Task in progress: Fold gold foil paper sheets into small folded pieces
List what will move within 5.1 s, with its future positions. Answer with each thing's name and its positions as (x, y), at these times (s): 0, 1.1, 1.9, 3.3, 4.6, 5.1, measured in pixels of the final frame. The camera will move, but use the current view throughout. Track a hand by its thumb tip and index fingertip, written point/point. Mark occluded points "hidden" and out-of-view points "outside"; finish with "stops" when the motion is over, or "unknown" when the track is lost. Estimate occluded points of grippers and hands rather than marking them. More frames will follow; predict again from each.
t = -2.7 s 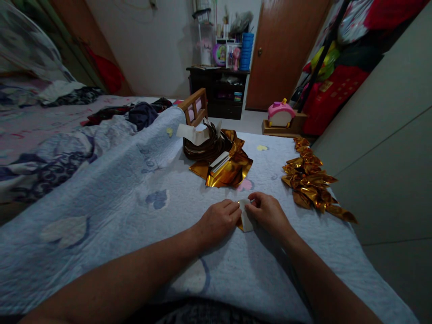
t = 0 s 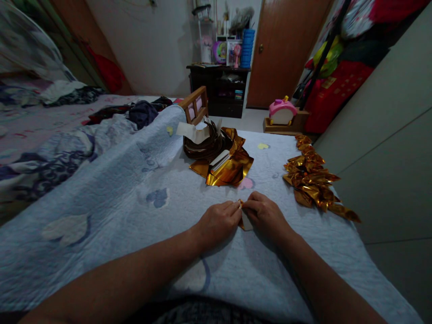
right hand: (245, 207)/(241, 213) (245, 209)/(241, 215) (253, 203)/(246, 205) (257, 213)/(245, 215) (250, 210)/(240, 204) (244, 203)/(241, 202)

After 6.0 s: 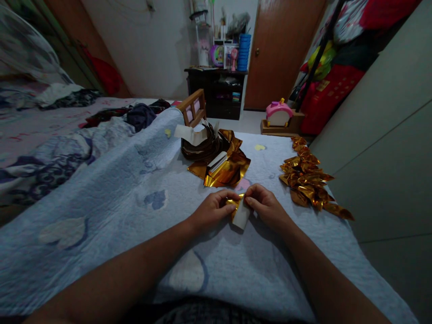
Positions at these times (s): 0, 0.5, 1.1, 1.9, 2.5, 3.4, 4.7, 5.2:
small gold foil paper with white backing: (240, 212) (236, 207) (233, 210) stops
left hand: (238, 208)/(240, 201) (236, 201)/(238, 194) (233, 205)/(239, 200) (233, 209)/(238, 207) (230, 214)/(239, 209) (232, 215)/(236, 211) (233, 217)/(238, 209) (231, 216)/(239, 208)
right hand: (244, 199)/(247, 198) (248, 207)/(242, 200) (240, 215)/(236, 216) (238, 222)/(234, 223) (235, 214)/(236, 217) (235, 212)/(234, 214) (233, 213)/(229, 213) (236, 215)/(226, 210)

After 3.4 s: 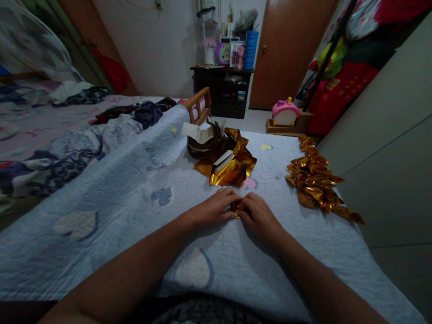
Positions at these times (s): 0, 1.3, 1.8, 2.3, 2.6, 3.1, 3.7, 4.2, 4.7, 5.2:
small gold foil paper with white backing: (236, 210) (235, 210) (236, 211) (236, 211) (238, 210) (241, 209) (242, 208) (244, 206) (243, 206) (245, 201)
left hand: (238, 214)/(242, 210) (238, 216)/(243, 208) (236, 215)/(245, 207) (236, 216)/(242, 210) (234, 215)/(244, 211) (233, 215)/(234, 211) (242, 228)/(237, 215) (242, 222)/(239, 214) (238, 216)/(237, 216) (236, 211)/(244, 209)
right hand: (240, 211)/(240, 213) (239, 212)/(235, 212) (242, 214)/(231, 209) (242, 214)/(232, 208) (246, 213)/(232, 206) (256, 216)/(249, 213) (256, 212)/(247, 210) (254, 211)/(248, 210) (252, 208)/(246, 207) (255, 211)/(247, 207)

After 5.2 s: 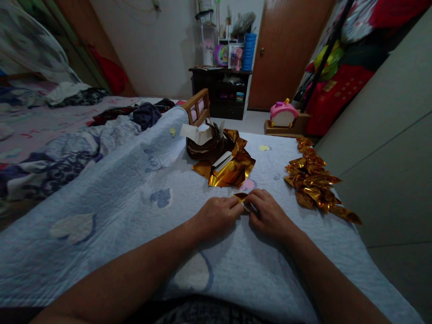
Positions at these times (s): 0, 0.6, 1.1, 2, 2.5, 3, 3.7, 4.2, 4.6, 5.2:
left hand: (235, 212)/(243, 210) (237, 208)/(234, 208) (237, 208)/(236, 208) (227, 206)/(228, 207) (233, 204)/(234, 206) (234, 203)/(231, 206) (235, 202)/(233, 199) (239, 205)/(238, 202) (240, 203)/(239, 205) (237, 203)/(233, 210)
right hand: (254, 212)/(246, 208) (245, 207)/(243, 210) (248, 206)/(244, 205) (245, 206)/(240, 209) (243, 206)/(237, 206) (243, 203)/(242, 207) (244, 202)/(244, 203) (244, 202)/(243, 202) (246, 202)/(245, 208) (247, 201)/(246, 208)

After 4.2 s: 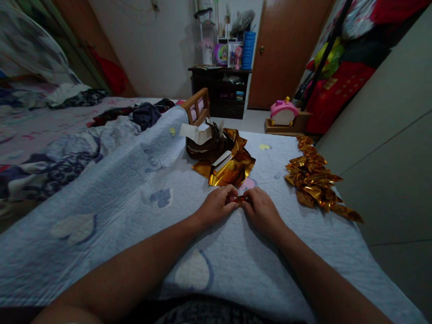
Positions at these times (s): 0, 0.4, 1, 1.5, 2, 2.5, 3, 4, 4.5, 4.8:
left hand: (239, 204)/(238, 201) (240, 202)/(240, 204) (237, 202)/(233, 210) (235, 198)/(232, 209) (234, 201)/(227, 210) (233, 203)/(229, 203) stops

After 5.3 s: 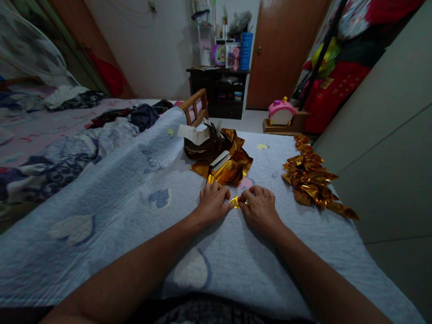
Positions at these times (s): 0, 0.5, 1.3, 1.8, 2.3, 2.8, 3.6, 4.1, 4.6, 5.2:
small gold foil paper with white backing: (236, 202) (236, 203) (239, 205) (241, 196) (241, 197) (242, 200) (244, 203) stops
left hand: (232, 203)/(227, 200) (229, 204)/(225, 201) (230, 204)/(230, 205) (234, 193)/(237, 198) (237, 193)/(236, 196) (237, 198)/(236, 196) (238, 200)/(237, 197) (237, 202)/(237, 199) (237, 204)/(236, 200) (237, 201)/(235, 204)
right hand: (241, 202)/(241, 201) (248, 203)/(243, 200) (247, 206)/(244, 205) (248, 201)/(242, 202) (247, 203)/(239, 199) (248, 196)/(244, 197) (246, 209)/(241, 198) (247, 212)/(242, 200) (247, 213)/(246, 207) (250, 207)/(244, 206)

